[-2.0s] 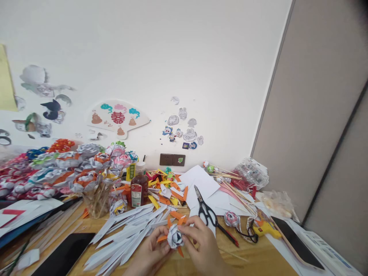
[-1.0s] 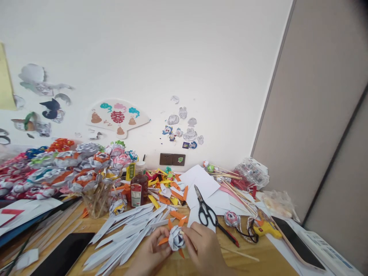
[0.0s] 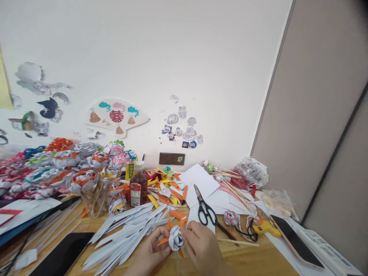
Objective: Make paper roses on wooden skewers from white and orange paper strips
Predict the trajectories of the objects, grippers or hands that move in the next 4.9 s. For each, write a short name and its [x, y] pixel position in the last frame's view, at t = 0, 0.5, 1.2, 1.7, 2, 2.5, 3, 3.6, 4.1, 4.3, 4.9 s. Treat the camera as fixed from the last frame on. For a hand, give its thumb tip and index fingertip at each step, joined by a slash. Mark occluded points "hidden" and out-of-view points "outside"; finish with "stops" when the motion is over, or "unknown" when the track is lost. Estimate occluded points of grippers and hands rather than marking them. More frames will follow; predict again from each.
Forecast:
wooden skewer: [219, 239] [219, 247] [220, 248] [218, 247] [219, 246] [219, 242] [220, 246] [220, 248] [214, 237] stops

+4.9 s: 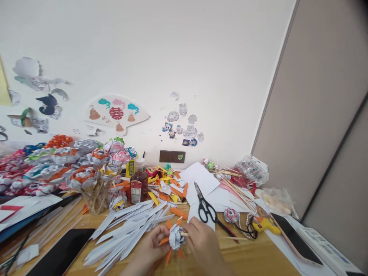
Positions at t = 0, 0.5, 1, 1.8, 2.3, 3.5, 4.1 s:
wooden skewer: [214, 237] [214, 236] [215, 236] [216, 244] [218, 239] [220, 235] [221, 237]
left hand: [174, 244]/[167, 238] [176, 243]/[168, 238] [178, 244]/[168, 239] [171, 250]/[173, 218] [173, 243]/[174, 223] [176, 250]/[175, 231] [176, 252]/[176, 230]

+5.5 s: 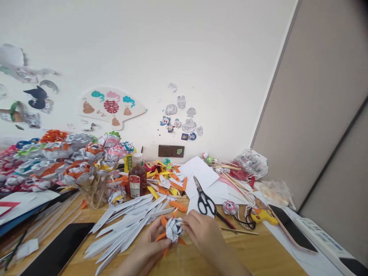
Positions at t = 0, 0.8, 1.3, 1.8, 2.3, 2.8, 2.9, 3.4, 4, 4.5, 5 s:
wooden skewer: [219, 228] [214, 242] [215, 241] [213, 244] [212, 246] [212, 246] [214, 245] [214, 242] [214, 244] [213, 244] [209, 235]
left hand: [172, 239]/[175, 218] [169, 232]/[172, 213] [169, 232]/[173, 213] [170, 233]/[172, 214] [171, 233]/[173, 216] [172, 233]/[174, 216] [171, 233]/[175, 215] [172, 237]/[174, 220] [173, 237]/[175, 222] [172, 237]/[174, 220] [167, 230]/[172, 214]
right hand: [184, 222]/[184, 226] [188, 218]/[181, 218] [187, 221]/[178, 216] [185, 222]/[177, 217] [186, 224]/[178, 218] [188, 222]/[179, 217] [190, 219]/[183, 215] [186, 222]/[186, 225] [184, 222]/[183, 230] [184, 223]/[186, 238] [182, 231]/[181, 234]

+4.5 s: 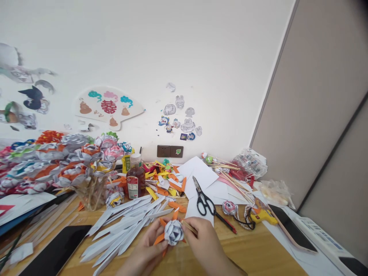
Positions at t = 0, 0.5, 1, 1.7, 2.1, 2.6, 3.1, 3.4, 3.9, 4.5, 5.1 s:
white paper rose with orange leaves: [174, 232] [171, 229] [172, 231] [172, 231] [168, 223] [170, 224] stops
wooden skewer: [212, 246] [208, 236] [207, 234] [205, 235] [206, 234] [207, 248] [208, 252] [211, 250] [216, 244] [218, 242] [220, 236]
left hand: [170, 239]/[173, 221] [165, 233]/[171, 215] [166, 233]/[172, 218] [167, 235]/[171, 219] [162, 224]/[164, 215] [171, 229]/[169, 220] [173, 228]/[168, 227] [174, 229]/[167, 230] [171, 226]/[169, 225] [172, 227]/[167, 228] [171, 228]/[167, 227]
right hand: [183, 224]/[185, 240] [181, 233]/[180, 236] [181, 232]/[177, 238] [182, 232]/[181, 241] [177, 242]/[174, 223] [179, 232]/[175, 230] [179, 231]/[175, 233] [179, 230]/[175, 236] [180, 236]/[174, 231] [178, 231]/[174, 230] [178, 231]/[173, 231]

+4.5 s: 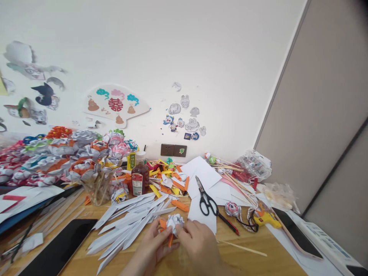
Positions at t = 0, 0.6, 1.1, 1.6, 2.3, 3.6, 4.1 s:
wooden skewer: [222, 242] [224, 236] [223, 235] [222, 234] [208, 236] stops
right hand: [181, 229]/[177, 228] [181, 229]/[177, 229] [180, 231]/[176, 230] [180, 231]/[176, 229] [182, 227]/[183, 238] [184, 234]/[181, 241] [184, 235]/[180, 243]

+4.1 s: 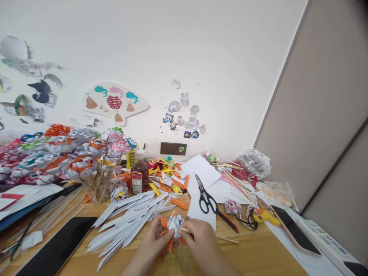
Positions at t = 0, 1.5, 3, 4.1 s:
left hand: [177, 228]/[172, 225] [177, 227]/[171, 225] [180, 232]/[172, 226] [180, 235]/[174, 227]

